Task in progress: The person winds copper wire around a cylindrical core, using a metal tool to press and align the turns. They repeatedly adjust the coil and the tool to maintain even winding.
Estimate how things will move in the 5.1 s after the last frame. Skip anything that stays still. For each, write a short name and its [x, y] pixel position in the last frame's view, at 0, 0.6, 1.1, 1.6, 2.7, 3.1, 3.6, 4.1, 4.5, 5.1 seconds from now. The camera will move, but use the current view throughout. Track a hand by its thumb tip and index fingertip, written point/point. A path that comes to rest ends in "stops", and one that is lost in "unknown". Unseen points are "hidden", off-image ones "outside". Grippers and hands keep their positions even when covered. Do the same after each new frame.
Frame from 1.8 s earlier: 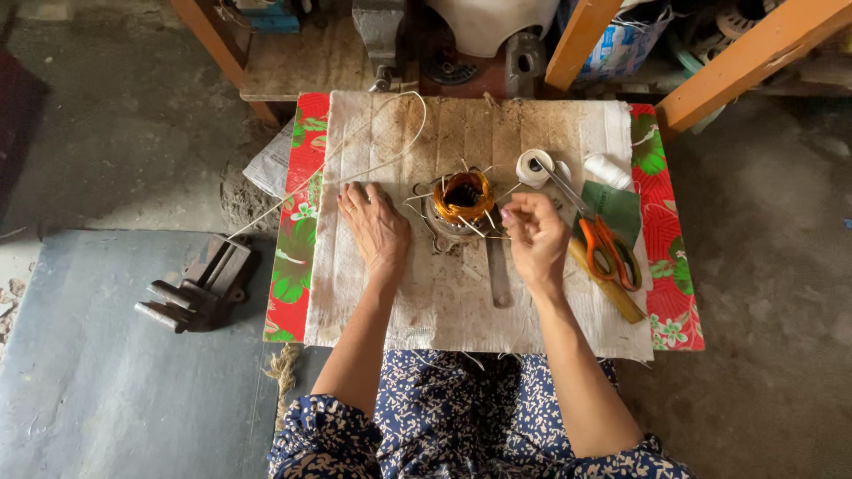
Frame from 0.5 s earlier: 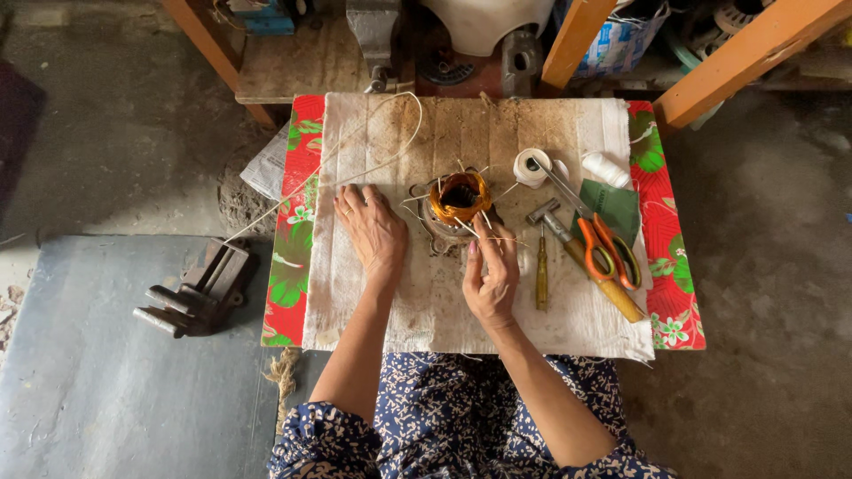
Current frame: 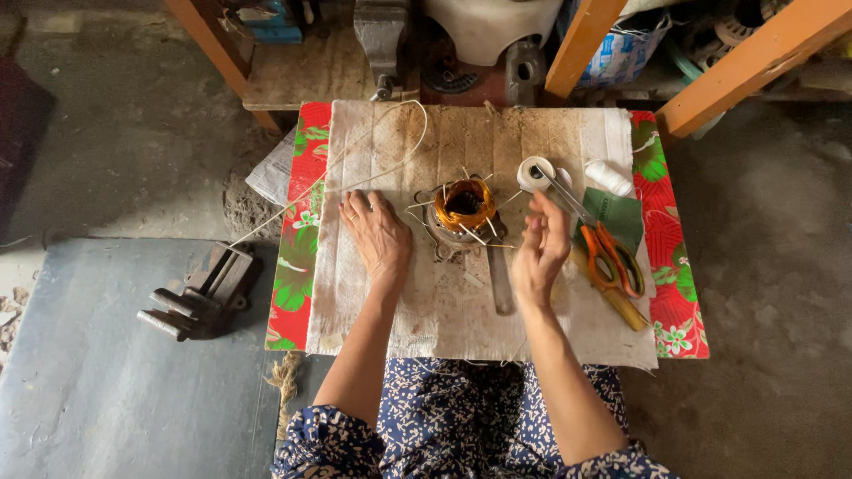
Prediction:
left hand: [385, 205]/[375, 197] [386, 206]/[376, 195] [385, 207]/[376, 197] [385, 208]/[376, 195] [433, 227]/[407, 178] [432, 237]/[406, 184] [424, 237]/[401, 195] [431, 237]/[412, 192] [439, 241]/[421, 193] [434, 244]/[417, 195]
right hand: [536, 228]/[534, 199] [520, 195]/[483, 178] [524, 214]/[488, 190] [544, 248]/[541, 198] [514, 255]/[520, 226] [516, 255]/[519, 225] [516, 254]/[517, 228] stops

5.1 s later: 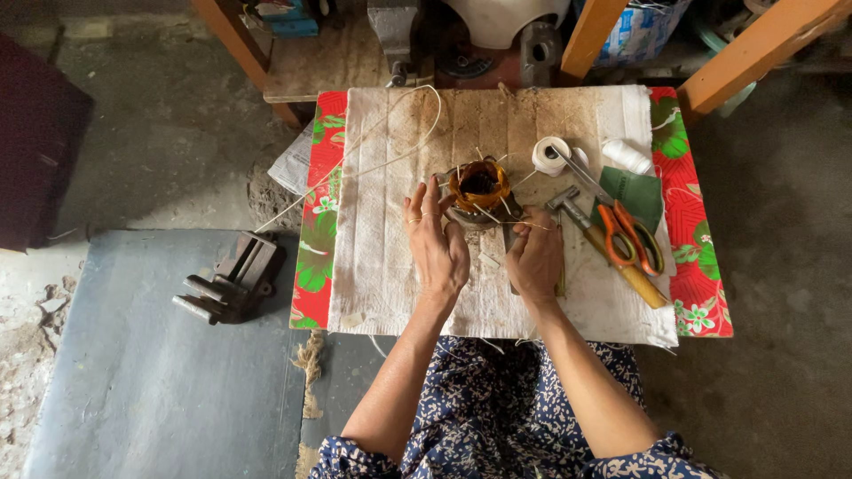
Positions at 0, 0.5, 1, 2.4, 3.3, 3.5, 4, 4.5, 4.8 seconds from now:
left hand: [447, 223]/[429, 174] [452, 188]/[441, 193] [457, 194]/[443, 192] [412, 209]/[402, 220] [401, 194]/[393, 178] [405, 188]/[411, 182] [404, 190]/[413, 193] [409, 192]/[411, 196] [413, 184]/[411, 194]
right hand: [528, 232]/[527, 212] [528, 232]/[528, 212] [528, 232]/[527, 214] [522, 213]/[532, 197] [525, 203]/[523, 205] stops

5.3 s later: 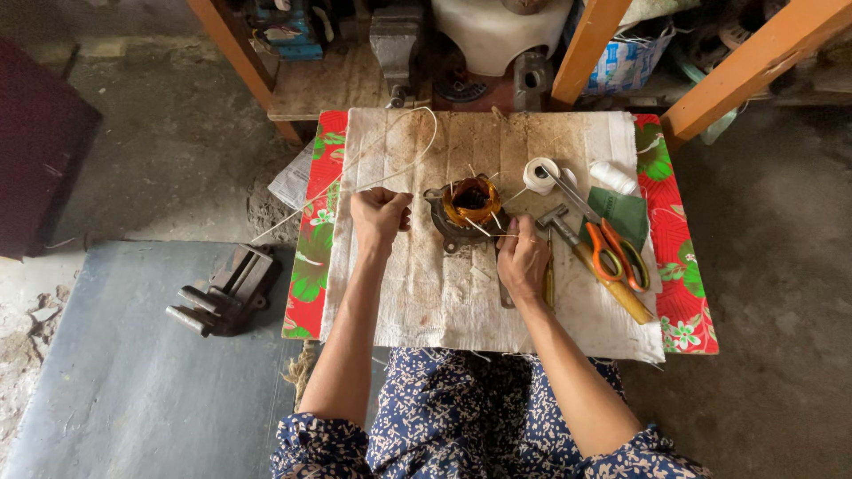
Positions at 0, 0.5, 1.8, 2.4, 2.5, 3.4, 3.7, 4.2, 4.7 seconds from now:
left hand: [407, 193]/[405, 204] [402, 195]/[403, 203] [426, 215]/[432, 192] [429, 213]/[445, 204] [431, 215]/[445, 205] [434, 220]/[442, 202] stops
right hand: [512, 221]/[511, 226] [512, 221]/[513, 223] [502, 215]/[497, 214] [498, 217]/[494, 217] [498, 217]/[495, 217] [523, 235]/[516, 219] [539, 191]/[529, 171] [503, 185]/[467, 159] [511, 178]/[477, 154]

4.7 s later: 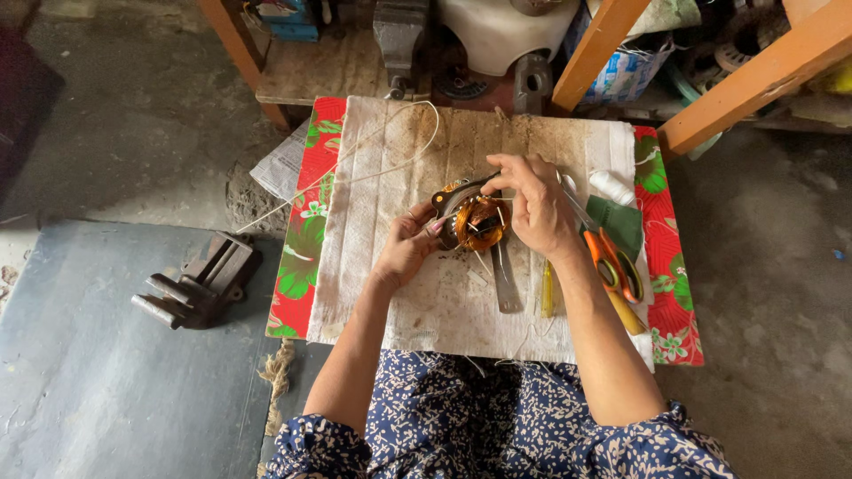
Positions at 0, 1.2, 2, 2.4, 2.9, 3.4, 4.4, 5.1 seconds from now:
motor stator with copper windings: [473, 217] [472, 214] [473, 215] [474, 214] [473, 213] [474, 212] [468, 196] [469, 198]
left hand: [441, 224]/[446, 200] [441, 221]/[446, 198] [441, 222]/[447, 198] [441, 222]/[447, 198] [442, 222]/[447, 198] [443, 220]/[447, 198] [446, 211]/[446, 205] [457, 216]/[447, 208]
right hand: [524, 182]/[493, 156] [507, 203]/[517, 173] [513, 204]/[526, 175] [520, 211]/[530, 185] [519, 211]/[534, 184] [514, 215]/[533, 192] [480, 247]/[509, 210] [469, 223]/[496, 179]

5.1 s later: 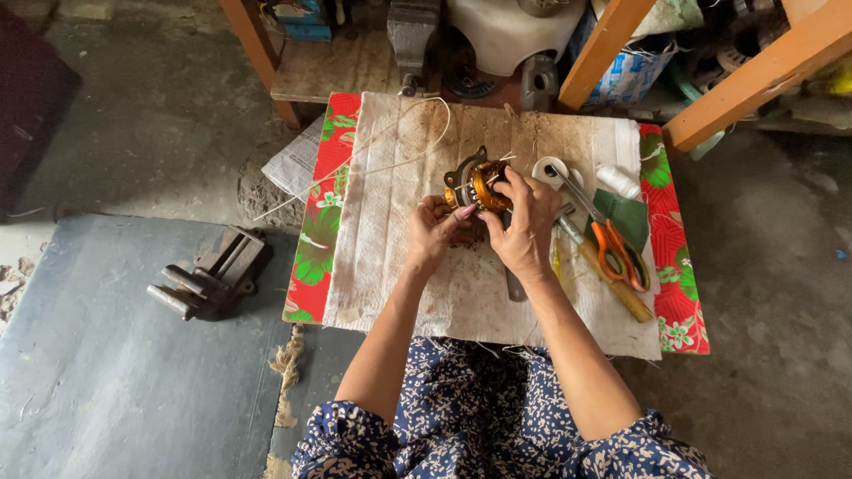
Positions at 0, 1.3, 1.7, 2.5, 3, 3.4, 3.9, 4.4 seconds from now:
left hand: [467, 206]/[456, 199] [470, 218]/[458, 204] [471, 219]/[458, 205] [471, 219]/[459, 207] [470, 219]/[458, 206] [463, 213]/[456, 202] [446, 202]/[454, 204] [440, 197]/[448, 207]
right hand: [479, 213]/[507, 168] [503, 219]/[521, 199] [562, 188]/[604, 152] [509, 190]/[513, 164] [508, 185]/[507, 159] [545, 179]/[548, 143] [592, 201]/[586, 180] [591, 197]/[536, 177]

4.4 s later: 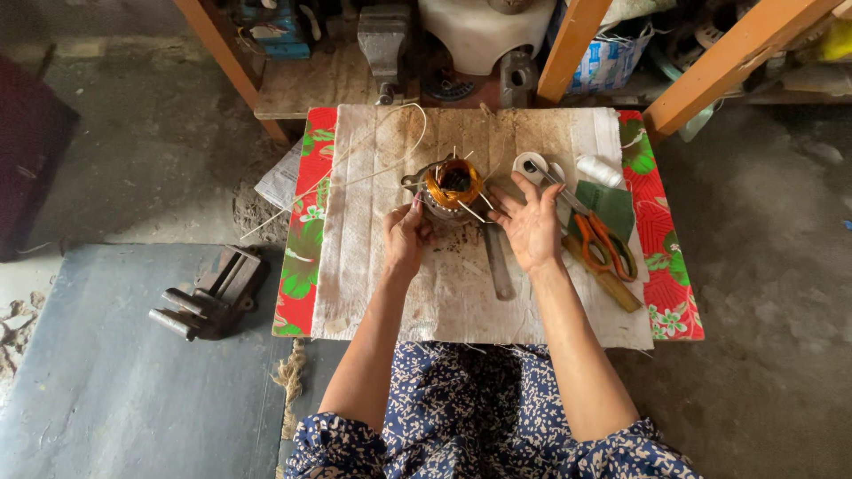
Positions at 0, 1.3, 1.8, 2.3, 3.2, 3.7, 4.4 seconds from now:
motor stator with copper windings: [449, 189] [444, 188] [452, 190] [454, 193] [456, 196] [455, 198] [456, 207]
left hand: [418, 201]/[427, 210] [410, 190]/[441, 184] [420, 192]/[450, 191] [422, 194]/[455, 193] [425, 195]/[449, 189] [422, 195]/[446, 192] [426, 203]/[450, 202]
right hand: [563, 187]/[511, 172] [472, 232]/[513, 199] [452, 241]/[488, 201] [444, 244]/[481, 204] [444, 238]/[477, 198] [442, 240]/[473, 201] [465, 251]/[498, 209]

